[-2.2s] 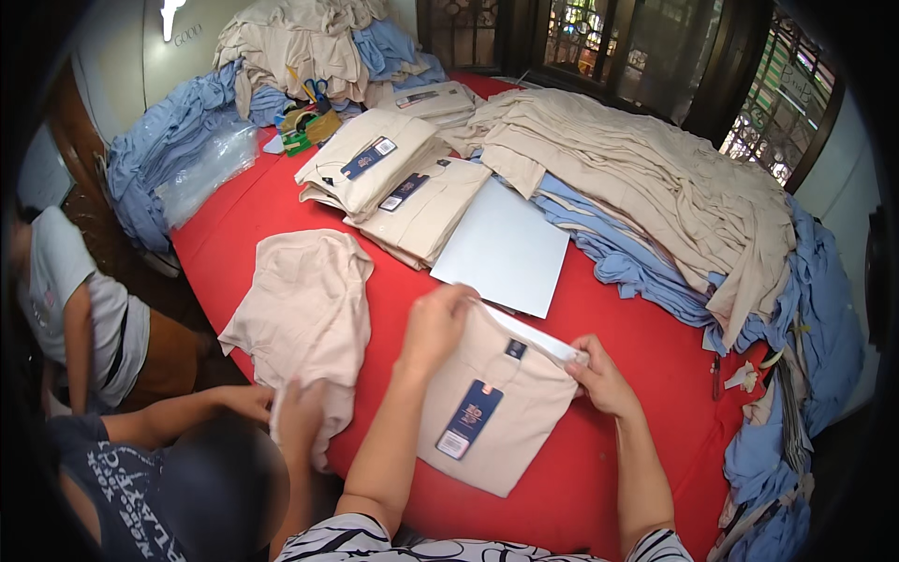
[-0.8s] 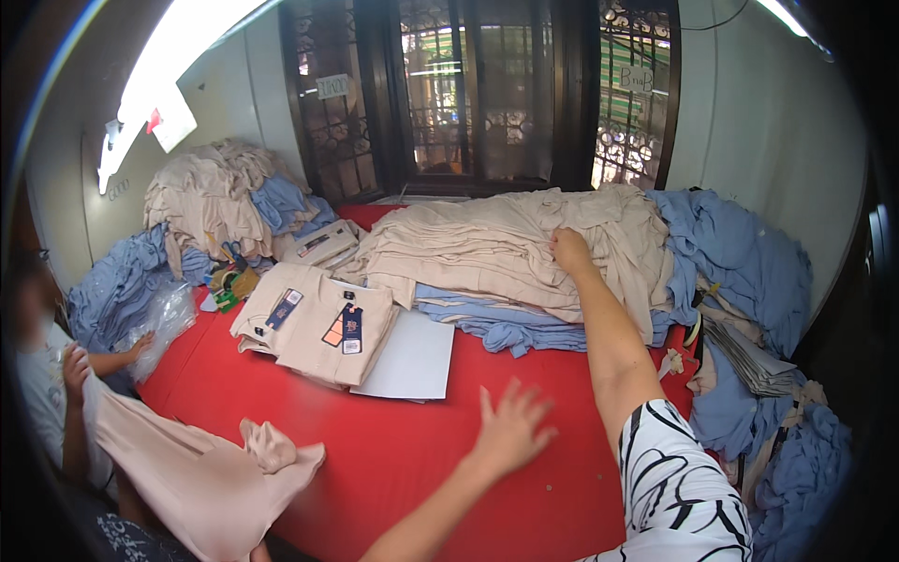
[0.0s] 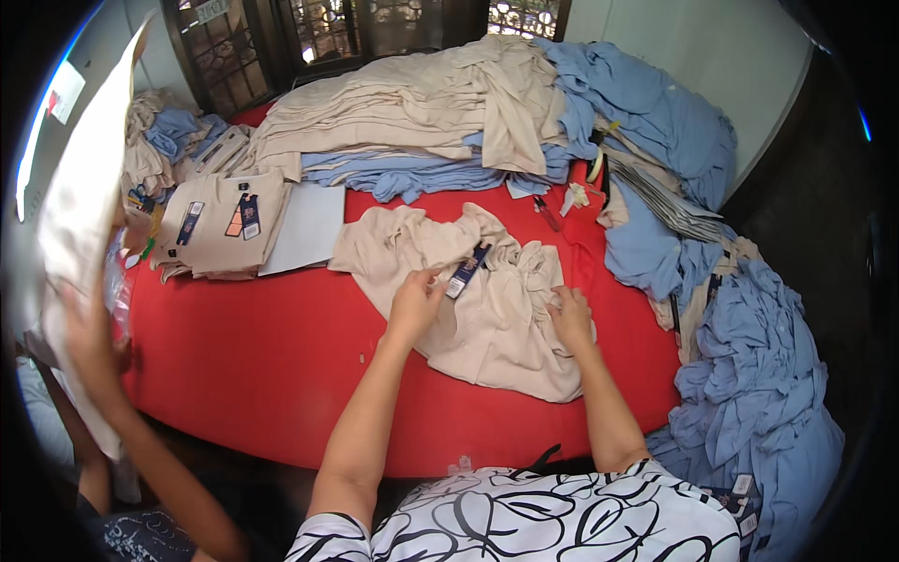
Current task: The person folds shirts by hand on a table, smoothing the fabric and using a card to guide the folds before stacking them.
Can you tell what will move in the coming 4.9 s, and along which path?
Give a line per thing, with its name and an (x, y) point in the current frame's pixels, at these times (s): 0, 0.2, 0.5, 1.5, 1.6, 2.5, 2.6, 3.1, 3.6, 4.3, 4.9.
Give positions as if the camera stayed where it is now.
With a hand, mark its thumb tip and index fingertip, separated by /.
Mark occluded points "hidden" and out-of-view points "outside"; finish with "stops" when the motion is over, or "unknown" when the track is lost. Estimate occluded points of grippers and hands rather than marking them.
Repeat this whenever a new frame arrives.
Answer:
beige long-sleeved buttoned shirt: (471, 298) (467, 318) (466, 316) (478, 286) (478, 286) (478, 286) (478, 286) (499, 354) (503, 372) (485, 354) (476, 340)
left hand: (440, 288)/(436, 273) (415, 335)/(411, 328) (430, 241)/(412, 223) (412, 292)/(406, 251) (433, 331)/(428, 297) (357, 448)/(348, 429) (384, 410)/(375, 392) (389, 396)/(381, 383) (436, 339)/(442, 318) (408, 264)/(409, 267) (431, 255)/(417, 229)
right hand: (552, 305)/(560, 292) (498, 402)/(491, 398) (503, 206)/(499, 185) (628, 463)/(601, 455) (564, 560)/outside (664, 377)/(659, 365) (634, 350)/(632, 331) (630, 375)/(634, 366) (593, 327)/(584, 319) (577, 279)/(584, 258) (585, 286)/(589, 265)

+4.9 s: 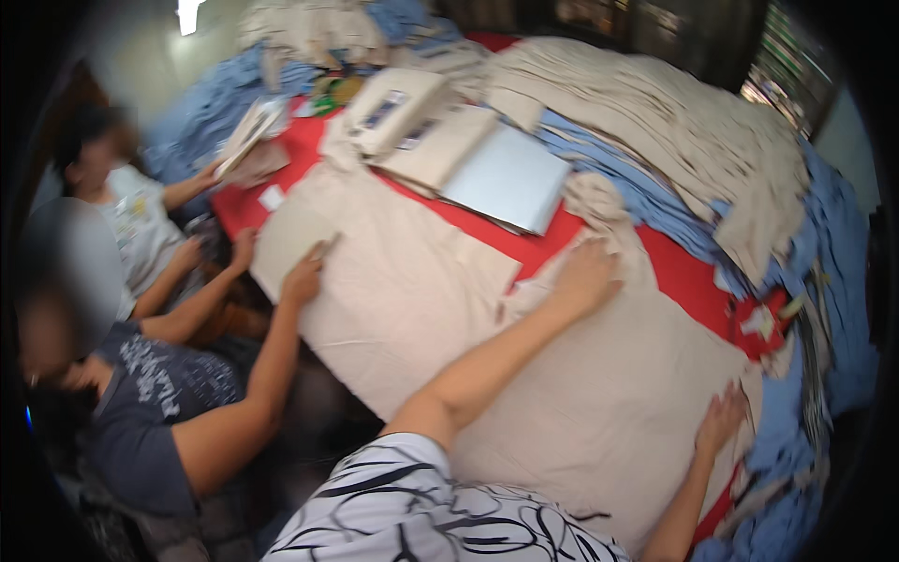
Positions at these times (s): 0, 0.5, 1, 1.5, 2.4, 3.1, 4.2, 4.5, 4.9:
cardboard folding card: hidden hidden hidden hidden hidden (816, 340) (540, 400) (532, 394) (528, 385)
left hand: (615, 284)/(615, 249) (518, 278)/(508, 267) (484, 366)/(462, 358) (439, 421)/(427, 397) (554, 323)/(555, 287) (569, 289)/(566, 254) (500, 425)/(522, 413) (497, 321)/(506, 303) (479, 319)/(489, 294)
right hand: (715, 399)/(732, 382) (671, 337)/(680, 312) (624, 307)/(635, 276) (534, 314)/(542, 275) (732, 396)/(737, 382) (814, 367)/(816, 369) (587, 361)/(591, 342) (586, 351)/(589, 335) (580, 342)/(582, 330)

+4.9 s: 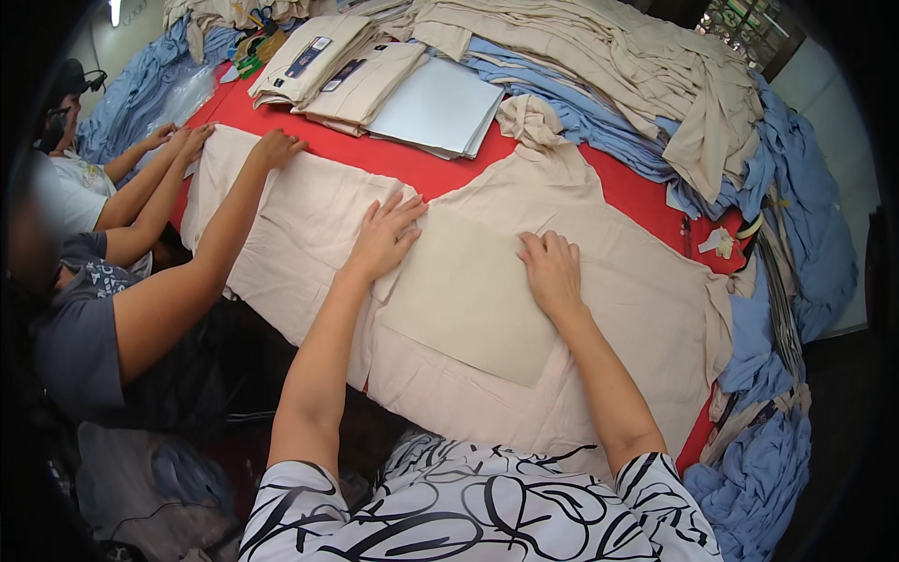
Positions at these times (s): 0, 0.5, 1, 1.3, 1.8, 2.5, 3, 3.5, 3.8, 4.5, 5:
beige long-sleeved buttoned shirt: (548, 316) (548, 316) (548, 316) (548, 316) (548, 316) (557, 313) (536, 343) (552, 363) (550, 360) (543, 348) (542, 351)
cardboard folding card: (471, 296) (472, 295) (483, 294) (477, 331) stops
left hand: (417, 233)/(426, 207) (393, 274)/(395, 244) (392, 304)/(402, 276) (454, 351)/(452, 314) (470, 322)/(460, 282) (489, 313)/(477, 265) (472, 295)/(444, 252) (453, 294)/(460, 282) (447, 290)/(443, 289) (447, 295)/(446, 292) (447, 312)/(446, 299)
right hand: (525, 254)/(526, 242) (526, 254)/(523, 233) (475, 316)/(488, 263) unknown

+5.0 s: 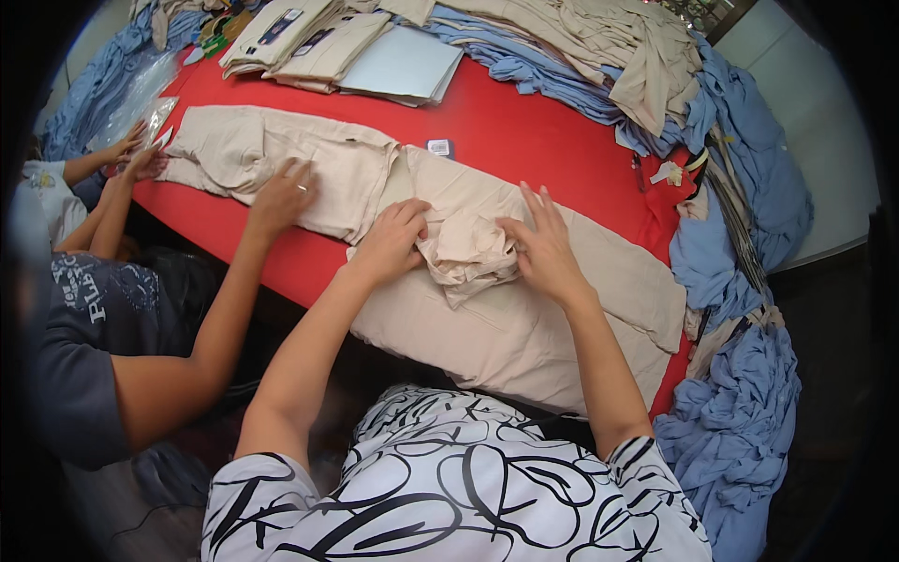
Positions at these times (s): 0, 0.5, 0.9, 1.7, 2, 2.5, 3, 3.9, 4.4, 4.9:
beige long-sleeved buttoned shirt: (513, 288) (497, 287) (503, 295) (535, 269) (553, 275) (554, 269) (532, 247) (540, 225) (542, 241) (538, 259)
left hand: (421, 249)/(419, 236) (433, 255)/(435, 220) (431, 255)/(422, 233) (421, 228)/(421, 211) (415, 219)/(422, 202) (400, 193)/(399, 180) (396, 188)/(399, 173) (406, 169)/(409, 163) (418, 167)/(428, 158) (522, 267)/(531, 217)
right hand: (532, 249)/(514, 226) (598, 286)/(599, 255) (432, 386)/(425, 377) (589, 326)/(601, 318) (590, 421)/(601, 407) (639, 304)/(654, 291) (577, 263)/(588, 232) (609, 227)/(606, 211) (570, 298)/(567, 280) (655, 330)/(674, 332)

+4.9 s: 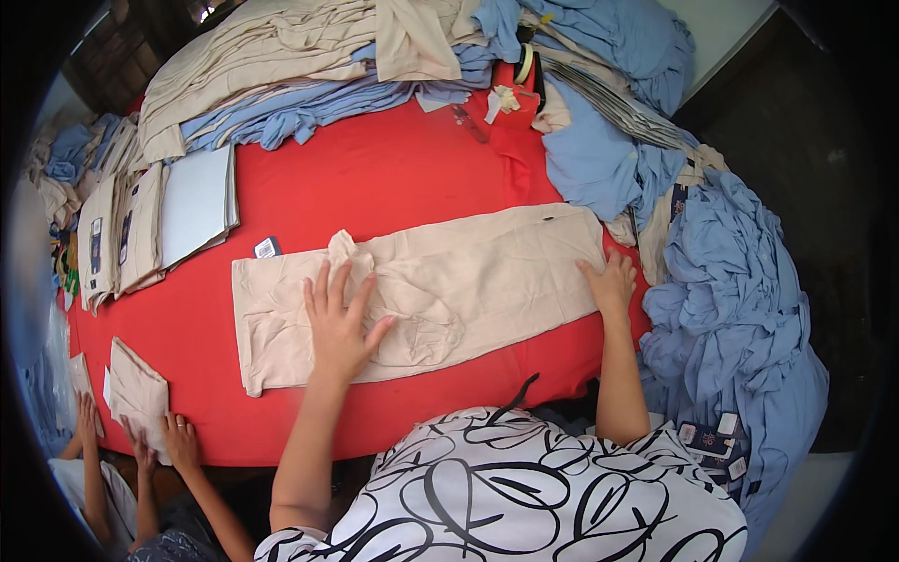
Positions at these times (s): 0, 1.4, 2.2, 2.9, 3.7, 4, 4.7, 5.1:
beige long-sleeved buttoned shirt: (419, 295) (340, 319) (344, 318) (337, 316) (307, 320) (309, 315) (303, 295) (319, 311)
left hand: (402, 324)/(378, 274) (430, 294)/(416, 265) (401, 324)/(394, 275) (395, 329)/(404, 272) (245, 317)/(237, 303) (244, 312)/(232, 305) (241, 305)/(231, 310) (249, 314)/(239, 320)
right hand: (586, 263)/(608, 249) (488, 288)/(477, 266) (413, 268)/(420, 273) (449, 299)/(453, 287) (363, 298)/(367, 296) (373, 295)/(373, 290) (366, 250)/(362, 252) (378, 262)/(377, 259)

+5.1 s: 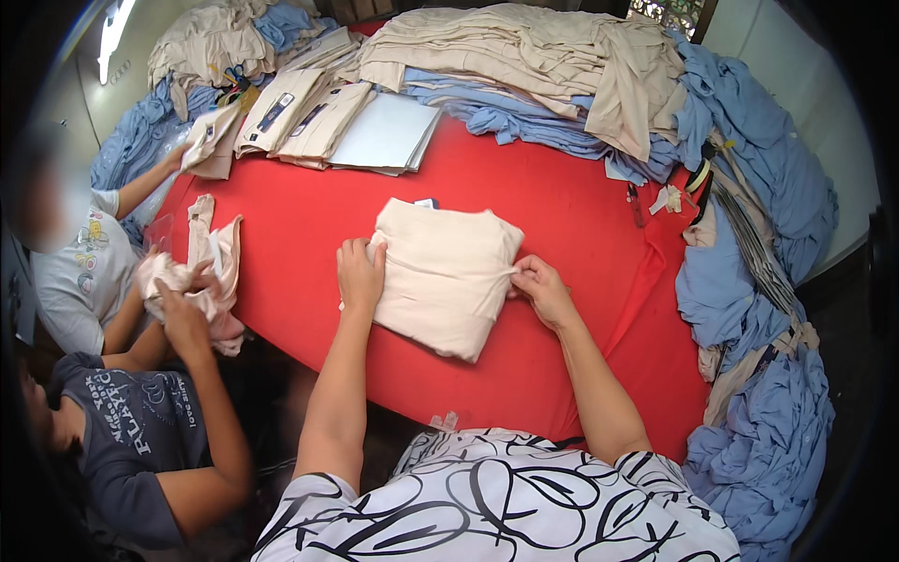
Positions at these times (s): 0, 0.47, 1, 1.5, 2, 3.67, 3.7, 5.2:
beige long-sleeved buttoned shirt: (440, 278) (442, 272) (470, 263) (472, 259) (477, 265) (505, 305) stops
left hand: (380, 243)/(367, 241) (372, 247)/(363, 245) (394, 254)/(383, 247) (393, 237)/(387, 234) (401, 271)/(390, 241) (483, 222)/(479, 218) (482, 223)/(478, 218) (511, 249)/(514, 237)
right hand: (512, 271)/(512, 268) (461, 280)/(465, 248) (421, 347)/(434, 309) (427, 342)/(428, 329) (471, 350)/(464, 329) (500, 228)/(489, 210) (505, 228)/(493, 211) (530, 291)/(544, 277)

